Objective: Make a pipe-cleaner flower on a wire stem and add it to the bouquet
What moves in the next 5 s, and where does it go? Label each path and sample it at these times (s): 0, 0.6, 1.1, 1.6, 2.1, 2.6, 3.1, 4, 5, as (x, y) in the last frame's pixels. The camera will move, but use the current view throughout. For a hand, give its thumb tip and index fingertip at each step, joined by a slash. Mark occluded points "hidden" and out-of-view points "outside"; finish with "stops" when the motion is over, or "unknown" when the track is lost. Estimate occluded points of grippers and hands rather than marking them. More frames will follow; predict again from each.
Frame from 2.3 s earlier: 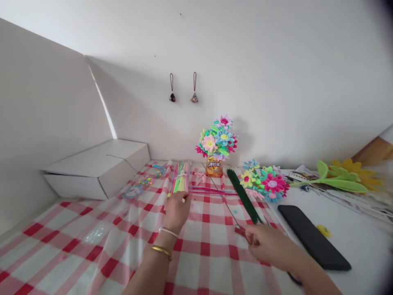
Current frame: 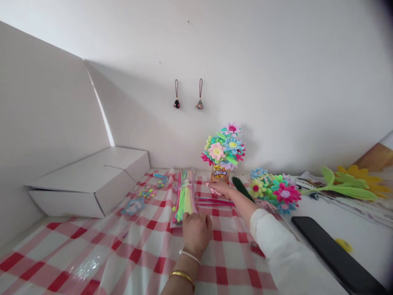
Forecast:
clear plastic packet with pink label: (185, 194) (185, 194) (185, 194) (185, 194) (185, 194) (185, 194) (188, 189) (189, 200) (206, 218)
bundle of multicolored pipe cleaners: (185, 196) (185, 196) (185, 196) (185, 196) (185, 196) (185, 196) (188, 190) (188, 195) (206, 221)
pink pipe-cleaner petal piece: (213, 189) (220, 239) (220, 239) (220, 239) (220, 239) (220, 239) (220, 239) (220, 239) hidden
pink pipe-cleaner petal piece: hidden hidden hidden (265, 206) (265, 206) (265, 206) (265, 206) (230, 230) hidden
left hand: (206, 215)/(206, 222) (202, 214)/(201, 220) (206, 214)/(205, 221) (207, 214)/(206, 221) (208, 217)/(205, 224) (205, 215)/(203, 224) (199, 213)/(194, 205) (187, 209)/(187, 210) (213, 224)/(207, 205)
right hand: (207, 187)/(208, 190) (227, 211)/(229, 212) (205, 193)/(205, 191) unknown

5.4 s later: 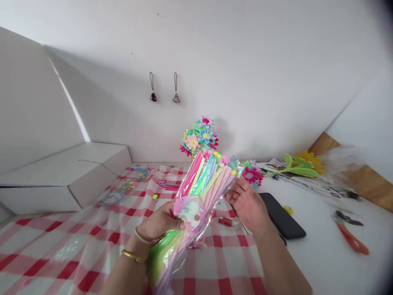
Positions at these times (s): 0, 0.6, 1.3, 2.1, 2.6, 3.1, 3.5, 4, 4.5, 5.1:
clear plastic packet with pink label: (192, 209) (186, 218) (193, 231) (185, 229) (181, 229) (177, 227) (174, 219) (169, 193) (171, 193) (174, 184)
bundle of multicolored pipe cleaners: (193, 205) (189, 213) (197, 227) (190, 226) (187, 227) (182, 226) (180, 218) (168, 192) (168, 192) (172, 183)
handful of small colored pom-poms: (225, 161) (235, 188) (246, 206) (237, 214) (234, 216) (225, 220) (218, 220) (210, 216) (212, 214) (213, 211)
left hand: (188, 227)/(195, 216) (173, 238)/(185, 221) (179, 250)/(198, 227) (172, 243)/(185, 231) (163, 243)/(178, 229) (163, 230)/(176, 216) (165, 213)/(172, 207) (162, 186)/(168, 180) (161, 184)/(165, 180) (155, 183)/(138, 176)
right hand: (249, 187)/(234, 180) (255, 192)/(252, 190) (258, 192)/(252, 191) (238, 212)/(232, 200) (239, 216)/(229, 196) (229, 231)/(217, 207) (215, 226)/(211, 218) (203, 217)/(204, 201) (203, 214)/(204, 206) (208, 204)/(210, 204)

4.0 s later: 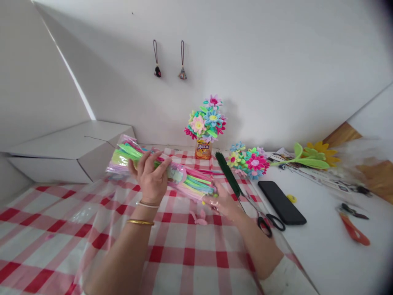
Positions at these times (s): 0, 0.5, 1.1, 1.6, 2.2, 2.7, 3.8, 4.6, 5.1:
clear plastic packet with pink label: (172, 173) (174, 173) (177, 164) (166, 165) (170, 167) (168, 165) (168, 167) (164, 170) (167, 173)
bundle of multicolored pipe cleaners: (171, 172) (172, 172) (175, 164) (163, 164) (167, 166) (166, 165) (165, 166) (165, 172) (169, 174)
handful of small colored pom-poms: (212, 197) (213, 195) (215, 192) (209, 199) (208, 201) (208, 202) (206, 206) (216, 198) (219, 194)
left hand: (165, 165)/(171, 160) (164, 164)/(168, 160) (159, 161)/(141, 153) (174, 165)/(173, 163) (174, 164)/(177, 163) (173, 163)/(175, 160) (175, 166)/(174, 163) (163, 164)/(169, 163) (163, 166)/(172, 165)
right hand: (204, 198)/(206, 183) (204, 195)/(206, 187) (210, 186)/(212, 186) (208, 189)/(206, 188) (203, 193)/(206, 193) (204, 190)/(204, 193) (198, 199)/(204, 205) (218, 180)/(211, 187) (220, 179)/(216, 186)

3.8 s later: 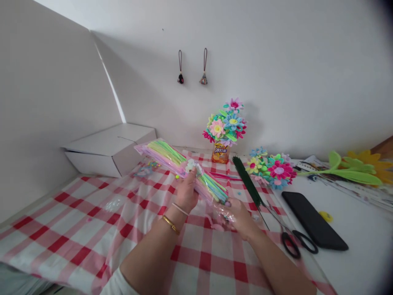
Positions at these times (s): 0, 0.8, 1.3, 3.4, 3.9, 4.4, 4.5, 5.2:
clear plastic packet with pink label: (188, 168) (183, 171) (186, 173) hidden (129, 176) (154, 175) (168, 169) (182, 166)
bundle of multicolored pipe cleaners: (185, 167) (184, 172) (188, 175) hidden (129, 178) (154, 174) (169, 169) (182, 166)
handful of small colored pom-poms: (226, 211) (237, 203) (241, 200) (161, 181) stops
left hand: (195, 168)/(194, 165) (183, 165)/(189, 165) (183, 167)/(191, 166) unknown
right hand: (216, 202)/(223, 210) (238, 185)/(231, 192) (240, 184)/(236, 192) unknown

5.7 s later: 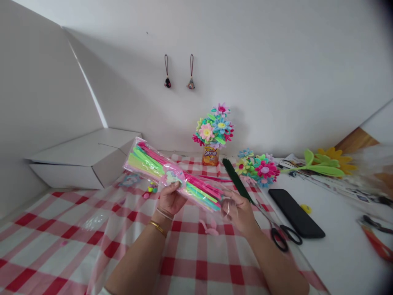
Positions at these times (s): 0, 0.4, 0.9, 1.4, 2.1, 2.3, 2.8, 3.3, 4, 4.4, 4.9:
clear plastic packet with pink label: (176, 175) (179, 176) (181, 178) (184, 178) (179, 177) (179, 175) (163, 172) (155, 175) (144, 172) (152, 169) (175, 170)
bundle of multicolored pipe cleaners: (176, 175) (180, 176) (179, 176) (183, 176) (177, 172) (178, 172) (187, 186) (192, 189) (215, 171) (199, 175) (203, 176)
left hand: (179, 181)/(180, 178) (186, 176)/(185, 174) (189, 176)/(186, 175) (190, 175)/(188, 173) (186, 175)/(191, 176) (187, 176)/(191, 177) (172, 168)/(171, 169) (163, 170)/(163, 169) (145, 168)/(145, 167) (154, 167)/(157, 164) (174, 169)/(178, 166)
right hand: (221, 201)/(217, 192) (214, 208)/(211, 190) (212, 207)/(207, 202) (207, 213)/(205, 202) (201, 221)/(200, 205) (202, 221)/(201, 206) (226, 219)/(222, 215) (223, 210)/(215, 188) (246, 188)/(238, 177) (223, 187)/(217, 171) (212, 192)/(209, 187)

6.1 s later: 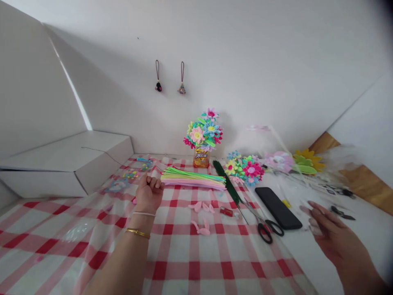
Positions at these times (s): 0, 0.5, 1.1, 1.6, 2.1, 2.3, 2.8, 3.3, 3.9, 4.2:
clear plastic packet with pink label: (279, 162) (274, 170) stops
pink pipe-cleaner petal piece: (196, 206) (196, 206) (196, 206) (196, 206) (196, 206) (196, 206) (200, 206) (193, 202) (182, 203) hidden
left hand: (150, 173)/(149, 182) (153, 175)/(153, 179) (168, 175)/(167, 181) (182, 180)/(184, 185) (192, 191)/(193, 192) (192, 189)/(191, 199) (200, 206)/(199, 210) (196, 200)/(194, 203) (183, 205)/(182, 204) (194, 219)/(201, 209)

